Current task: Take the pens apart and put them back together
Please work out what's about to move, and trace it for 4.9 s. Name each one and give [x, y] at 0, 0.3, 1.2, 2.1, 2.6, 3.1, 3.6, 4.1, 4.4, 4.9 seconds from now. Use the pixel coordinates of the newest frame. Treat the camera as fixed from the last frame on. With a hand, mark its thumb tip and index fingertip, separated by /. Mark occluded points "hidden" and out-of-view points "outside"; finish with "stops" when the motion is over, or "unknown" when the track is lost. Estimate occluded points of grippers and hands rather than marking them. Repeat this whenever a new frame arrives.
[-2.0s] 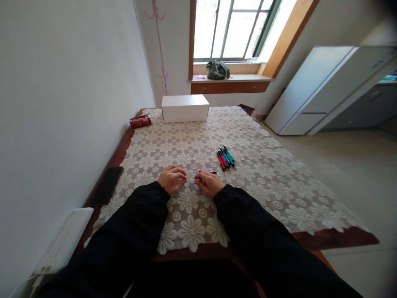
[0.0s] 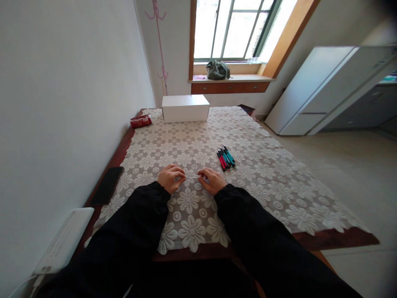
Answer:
black pen grip section: hidden hidden hidden [183, 174] [183, 175] [183, 174] [186, 180] stops
left hand: [186, 179]/[185, 179] [186, 179]/[186, 180] [187, 180]/[187, 177] [182, 177]/[184, 175] [182, 178]/[185, 176] [183, 179]/[185, 175] [189, 183]/[189, 179] [190, 184]/[191, 181] stops
right hand: [200, 179]/[198, 176] [199, 179]/[198, 178] [200, 179]/[199, 179] [201, 177]/[201, 178] [202, 177]/[201, 178] [201, 177]/[201, 179] [196, 183]/[195, 183] [195, 184]/[195, 185] [195, 183]/[196, 185] [195, 182]/[194, 182]

